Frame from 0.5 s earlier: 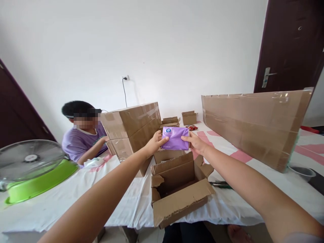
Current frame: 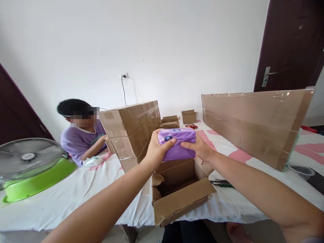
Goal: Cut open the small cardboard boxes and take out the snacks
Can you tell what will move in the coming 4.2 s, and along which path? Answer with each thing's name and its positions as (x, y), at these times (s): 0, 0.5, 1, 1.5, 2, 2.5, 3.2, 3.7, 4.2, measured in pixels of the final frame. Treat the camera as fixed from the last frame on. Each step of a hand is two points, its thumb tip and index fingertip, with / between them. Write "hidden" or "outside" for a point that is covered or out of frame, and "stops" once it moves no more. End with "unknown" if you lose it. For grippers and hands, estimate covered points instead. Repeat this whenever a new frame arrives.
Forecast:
purple tissue pack: (177, 144) (217, 215) (181, 189) (170, 157) (175, 174) (171, 182) (167, 176) (163, 173) (164, 163)
small cardboard box with torn flaps: (181, 189) (181, 189) (168, 166) (158, 157) stops
left hand: (176, 140)/(165, 132) (193, 232)/(196, 216) (171, 198)/(172, 174) (166, 156)/(159, 144) (167, 183)/(157, 160) (166, 185)/(163, 171) (160, 183)/(159, 176) (164, 184)/(169, 177) (167, 186)/(168, 176)
right hand: (181, 145)/(180, 131) outside/(214, 199) (182, 192)/(182, 174) (173, 154)/(176, 146) (180, 181)/(183, 156) (174, 188)/(177, 171) (168, 183)/(177, 166) (172, 182)/(175, 168) (175, 183)/(172, 174)

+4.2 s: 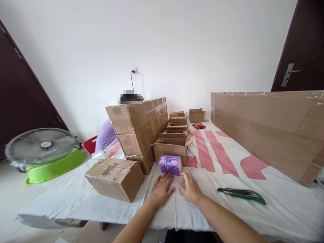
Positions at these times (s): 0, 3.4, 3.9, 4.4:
small taped cardboard box with scuffed top: (115, 178) (187, 196) stops
left hand: (173, 188)/(174, 177) (157, 196)/(159, 185) (159, 196)/(162, 187) (158, 195)/(161, 187)
right hand: (181, 186)/(179, 176) (235, 196)/(232, 187) stops

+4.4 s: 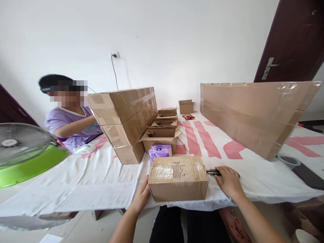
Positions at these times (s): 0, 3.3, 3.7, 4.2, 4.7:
green utility knife: (222, 173) (222, 173) (222, 173) (226, 176) (206, 149)
left hand: (150, 180)/(152, 174) (160, 179)/(157, 173) (146, 175)/(149, 174) (158, 165)/(158, 166) (157, 169)/(162, 159)
right hand: (217, 174)/(215, 168) (215, 178)/(212, 171) (216, 177)/(213, 172) (216, 177)/(213, 172) (202, 152)/(199, 145)

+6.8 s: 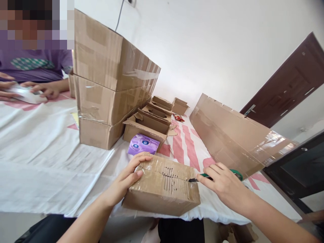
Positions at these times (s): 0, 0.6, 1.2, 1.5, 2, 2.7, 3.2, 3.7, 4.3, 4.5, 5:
green utility knife: (215, 177) (212, 174) (209, 193) stops
left hand: (142, 169)/(150, 160) (142, 168)/(151, 160) (141, 168)/(150, 160) (141, 168)/(150, 160) (141, 168)/(151, 161) (141, 167)/(150, 161) (141, 168)/(151, 161) (138, 171)/(143, 165) (147, 179)/(152, 165) (148, 179)/(152, 166) (148, 180)/(151, 171)
right hand: (209, 177)/(198, 177) (214, 175)/(205, 168) (201, 174)/(196, 170) (193, 178)/(191, 181) (199, 186)/(194, 191) (201, 195)/(202, 185) (195, 183)/(191, 182) (200, 182)/(193, 175) (201, 184)/(198, 175) (201, 190)/(194, 180) (204, 185)/(197, 181)

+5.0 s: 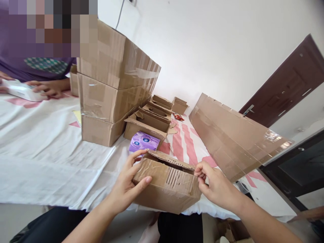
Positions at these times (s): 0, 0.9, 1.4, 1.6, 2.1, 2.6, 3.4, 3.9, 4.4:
left hand: (149, 175)/(152, 166) (149, 175)/(152, 168) (148, 175)/(152, 168) (148, 175)/(152, 167) (148, 175)/(151, 168) (148, 175)/(150, 169) (149, 174)/(149, 171) (149, 174)/(150, 170) (131, 166)/(145, 176)
right hand: (202, 179)/(196, 176) (202, 184)/(195, 178) (205, 178)/(197, 173) (203, 181)/(200, 178) (204, 176)/(201, 177) (211, 183)/(208, 179) (205, 201)/(205, 200) (206, 198)/(202, 199) (204, 196)/(201, 202)

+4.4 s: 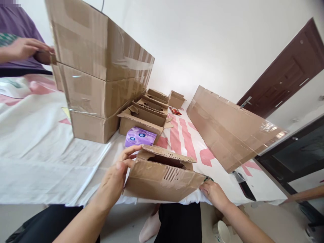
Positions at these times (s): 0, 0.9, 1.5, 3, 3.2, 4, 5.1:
small taped cardboard box with scuffed top: (163, 175) (166, 176) (161, 172) (164, 170) (164, 170) (160, 166) (149, 154)
pink wet wipes pack: hidden (164, 173) (164, 173) (164, 173) (164, 174) (167, 160) (182, 150)
left hand: (125, 161)/(141, 170) (144, 185)/(143, 148) (146, 187)/(141, 145) (147, 192)/(142, 147) (145, 199)/(142, 147) (142, 187)/(135, 143) (146, 157)/(145, 146)
right hand: (201, 187)/(199, 192) (208, 191)/(196, 182) (179, 180)/(175, 173) (176, 186)/(170, 166) (173, 186)/(164, 167) (191, 163)/(179, 157) (189, 161)/(192, 144)

